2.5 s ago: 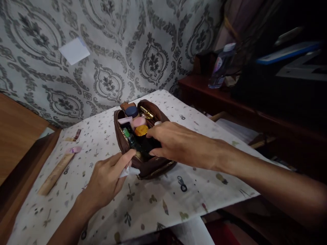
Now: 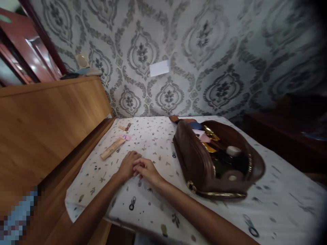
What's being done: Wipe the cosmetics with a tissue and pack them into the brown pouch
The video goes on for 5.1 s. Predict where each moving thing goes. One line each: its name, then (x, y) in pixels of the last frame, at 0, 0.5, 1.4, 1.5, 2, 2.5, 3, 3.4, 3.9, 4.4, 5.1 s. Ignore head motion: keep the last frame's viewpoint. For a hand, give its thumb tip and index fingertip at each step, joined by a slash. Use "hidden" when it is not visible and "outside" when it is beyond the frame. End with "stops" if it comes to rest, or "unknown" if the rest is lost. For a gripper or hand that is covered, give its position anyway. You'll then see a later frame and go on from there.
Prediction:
white tissue: hidden hidden hidden hidden hidden (150, 146) (147, 162) (150, 164) (148, 163) (151, 179) (157, 175)
dark red lip gloss tube: (128, 127) (128, 127) (139, 130) (140, 131) (146, 133) (153, 144) (158, 165) (158, 167) (158, 168) (155, 167) (160, 170)
left hand: (138, 165)/(142, 159) (127, 135)/(130, 131) (137, 130)/(136, 128) (136, 130)/(135, 128) (145, 133)/(144, 132) (151, 147)/(152, 144) (147, 166)/(154, 155) (147, 164)/(155, 160) (151, 161)/(151, 164) (155, 183)/(152, 177) (156, 174)/(159, 175)
right hand: (135, 168)/(133, 165) (134, 167)/(131, 166) (136, 167)/(132, 165) (136, 167)/(132, 165) (136, 167)/(132, 165) (151, 161)/(152, 152) (159, 169)/(160, 166) (158, 170)/(157, 169) (157, 172)/(156, 170) (157, 171)/(155, 169) (159, 174)/(155, 169)

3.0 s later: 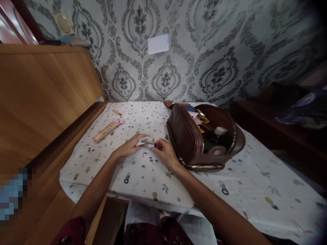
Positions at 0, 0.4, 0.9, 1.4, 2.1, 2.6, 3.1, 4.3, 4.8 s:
white tissue: (142, 142) (144, 144) (143, 143) (145, 156) (151, 152) (141, 147) (136, 144) (141, 146) (138, 144)
left hand: (141, 146)/(148, 136) (142, 144)/(149, 140) (146, 141)/(145, 143) (148, 160)/(146, 155) (150, 152)/(153, 153) (141, 147)/(143, 147) (138, 145)/(138, 145) (142, 146)/(143, 145) (139, 144)/(138, 144)
right hand: (152, 148)/(153, 145) (152, 149)/(151, 148) (150, 151)/(150, 149) (150, 150)/(149, 148) (153, 152)/(149, 148) (150, 151)/(149, 151) (150, 151)/(149, 149) (148, 152)/(146, 147) (147, 149)/(147, 147)

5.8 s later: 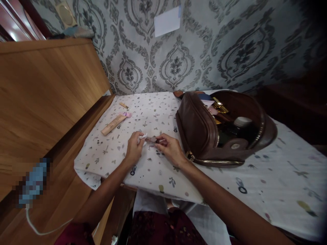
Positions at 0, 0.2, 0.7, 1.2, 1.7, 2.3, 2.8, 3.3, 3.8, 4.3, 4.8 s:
white tissue: (143, 137) (144, 137) (153, 142) (142, 138) (144, 137) (143, 137) (151, 141) (140, 138) (145, 138) (140, 137) (138, 143)
left hand: (144, 138)/(144, 137) (144, 138)/(145, 137) (152, 143)/(155, 142) (142, 138)/(144, 138) (145, 138)/(146, 138) (142, 138)/(143, 138) (149, 142)/(152, 141) (140, 139)/(142, 139) (145, 140)/(148, 138) (142, 138)/(143, 137) (139, 132)/(137, 140)
right hand: (155, 144)/(155, 141) (154, 142)/(156, 139) (156, 145)/(153, 133) (156, 144)/(154, 140) (155, 144)/(154, 136) (154, 143)/(154, 141) (155, 146)/(152, 134) (155, 144)/(154, 141) (154, 145)/(153, 135) (154, 144)/(152, 140) (151, 147)/(152, 143)

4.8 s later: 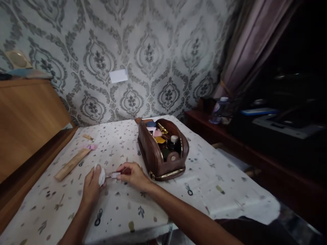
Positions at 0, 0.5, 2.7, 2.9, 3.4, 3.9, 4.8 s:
white tissue: (102, 177) (100, 176) hidden hidden hidden (116, 171) (120, 173)
dark red lip gloss tube: (116, 175) (148, 134) (166, 131) stops
small beige concealer tube: (88, 137) (88, 137) (88, 137) (87, 135) (96, 145) (110, 161) (104, 167)
left hand: (101, 165)/(101, 174) (103, 164)/(102, 171) (87, 137)/(88, 136) (96, 137)/(94, 136) (97, 136)/(97, 135) (118, 172)/(119, 169) (119, 174)/(123, 174)
right hand: (114, 178)/(116, 173) (154, 140)/(151, 137) (109, 170)/(120, 174) (110, 170)/(120, 174) (110, 169)/(120, 174) (124, 158)/(120, 158) (122, 175)/(122, 175)

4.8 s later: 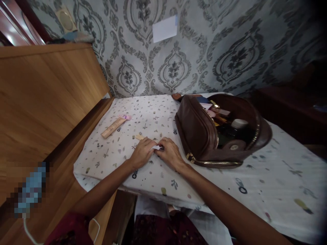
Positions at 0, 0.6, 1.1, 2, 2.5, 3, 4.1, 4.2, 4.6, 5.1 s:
white tissue: (156, 147) (145, 140) (143, 147) (137, 140) (137, 139) (150, 149) (132, 132) (134, 132) (148, 133) (146, 132)
small beige concealer tube: (141, 137) (150, 144) (148, 142) (147, 143) (146, 143) (154, 146) (146, 136) (147, 134) (143, 132) (145, 140)
left hand: (155, 147)/(158, 149) (144, 140)/(145, 140) (143, 151)/(145, 141) (132, 141)/(139, 138) (133, 140)/(139, 139) (148, 148)/(153, 142) (137, 136)/(135, 128) (136, 136)/(134, 128) (153, 136)/(151, 135) (147, 123)/(145, 133)
right hand: (156, 149)/(156, 149) (155, 148)/(156, 149) (155, 148)/(157, 150) (155, 149)/(156, 150) (154, 150)/(153, 147) (153, 148)/(152, 150) (154, 143)/(155, 148) (155, 141)/(156, 146) (152, 143)/(151, 144) (151, 148)/(150, 149)

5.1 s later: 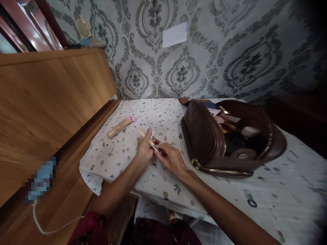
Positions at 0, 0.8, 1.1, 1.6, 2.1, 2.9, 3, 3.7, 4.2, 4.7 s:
white tissue: (151, 134) (143, 130) (144, 130) (145, 130) (143, 130) (149, 126) stops
small beige concealer tube: (150, 142) (149, 143) (149, 144) (150, 140) (150, 139) (155, 137) stops
left hand: (152, 126)/(150, 135) (139, 122)/(142, 129) (140, 122)/(143, 130) (137, 124)/(143, 130) (141, 127)/(141, 129) (149, 128)/(145, 127) (149, 126)/(144, 127) (147, 125)/(144, 127) (147, 125)/(145, 127) (150, 126)/(147, 128)
right hand: (156, 151)/(154, 151) (155, 148)/(154, 153) (154, 150)/(153, 153) (158, 151)/(159, 151) (155, 146)/(156, 153) (158, 144)/(163, 153) (158, 144)/(161, 152) (161, 141)/(162, 149) (161, 141)/(160, 145) (161, 144)/(161, 142)

